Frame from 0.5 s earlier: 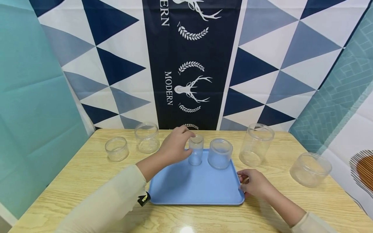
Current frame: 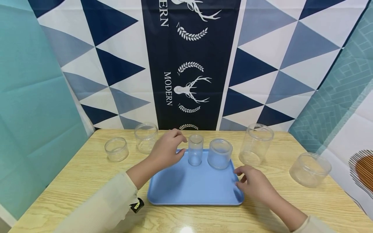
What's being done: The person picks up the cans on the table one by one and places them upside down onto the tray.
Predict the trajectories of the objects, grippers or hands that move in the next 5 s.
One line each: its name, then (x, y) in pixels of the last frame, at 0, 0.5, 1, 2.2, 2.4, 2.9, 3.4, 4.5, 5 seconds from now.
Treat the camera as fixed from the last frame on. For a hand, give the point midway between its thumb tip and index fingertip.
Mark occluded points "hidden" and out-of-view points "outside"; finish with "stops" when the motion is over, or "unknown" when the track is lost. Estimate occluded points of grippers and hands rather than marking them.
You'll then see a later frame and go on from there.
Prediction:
left hand: (191, 146) (184, 150) (177, 151) (151, 146) (147, 145) (134, 142) (127, 141) (131, 143) (131, 144)
right hand: (241, 179) (232, 181) (222, 183) (195, 179) (193, 179) (187, 183) (185, 188) (176, 188) (176, 185)

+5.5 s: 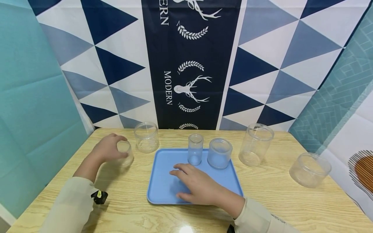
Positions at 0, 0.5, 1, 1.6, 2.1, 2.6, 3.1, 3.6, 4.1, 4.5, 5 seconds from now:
short wide clear plastic can: (122, 153) (131, 157) (139, 157) (150, 160) (162, 165) (174, 170) (184, 173) (188, 176) (192, 177) (196, 177) (203, 177)
left hand: (133, 147) (142, 151) (149, 152) (161, 158) (171, 164) (182, 169) (189, 175) (190, 179) (190, 180) (187, 180) (182, 176)
right hand: (179, 184) (180, 184) (185, 180) (191, 177) (195, 172) (198, 166) (201, 161) (202, 162) (205, 163) (209, 163) (215, 163)

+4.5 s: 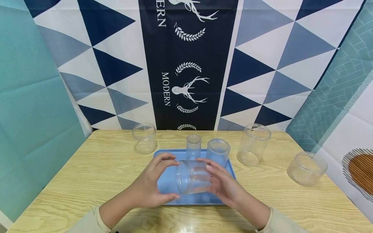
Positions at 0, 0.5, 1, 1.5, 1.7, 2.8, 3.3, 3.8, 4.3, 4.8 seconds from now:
short wide clear plastic can: (194, 177) (201, 177) (206, 177) (216, 175) (218, 174) (224, 180) (224, 183) stops
left hand: (185, 180) (180, 176) (170, 173) (164, 172) (162, 171) (158, 176) stops
right hand: (207, 163) (213, 163) (217, 163) (225, 161) (228, 160) (226, 172) (224, 178) (219, 178) (218, 179) (221, 176)

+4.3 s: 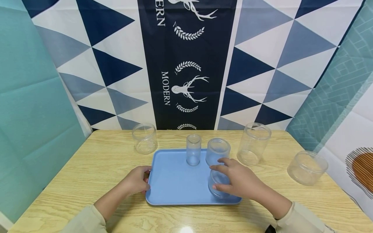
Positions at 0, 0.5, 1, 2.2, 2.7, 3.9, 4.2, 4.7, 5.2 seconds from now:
left hand: (156, 178) (156, 177) (157, 175) (159, 165) (161, 159) (151, 146) (148, 143) (145, 138) (145, 136)
right hand: (218, 178) (221, 175) (227, 172) (221, 177) (212, 181) (188, 182) (183, 180) (176, 173) (171, 167)

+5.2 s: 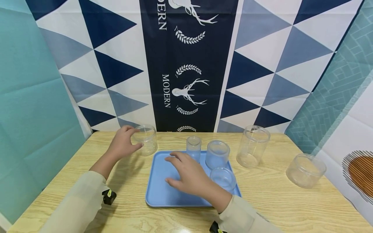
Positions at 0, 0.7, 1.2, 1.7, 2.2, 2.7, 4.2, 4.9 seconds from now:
left hand: (146, 138) (153, 132) (156, 129) (159, 131) (158, 131) (155, 132) (155, 139) (155, 144)
right hand: (171, 169) (169, 163) (168, 160) (168, 158) (170, 154) (173, 152) (176, 153) (179, 155)

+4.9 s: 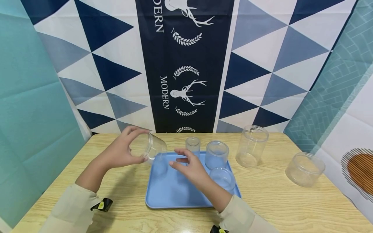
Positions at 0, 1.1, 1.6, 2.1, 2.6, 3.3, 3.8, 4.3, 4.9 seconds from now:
tall wide clear plastic can: (149, 148) (158, 158) (166, 164) (173, 163) (177, 161) (180, 156) (173, 151) (168, 149) (162, 152)
left hand: (154, 146) (162, 157) (171, 163) (174, 163) (170, 160) (160, 164) (159, 181) (155, 185) (155, 185)
right hand: (178, 156) (187, 156) (190, 156) (193, 153) (197, 150) (196, 142) (184, 138) (174, 137) (165, 142)

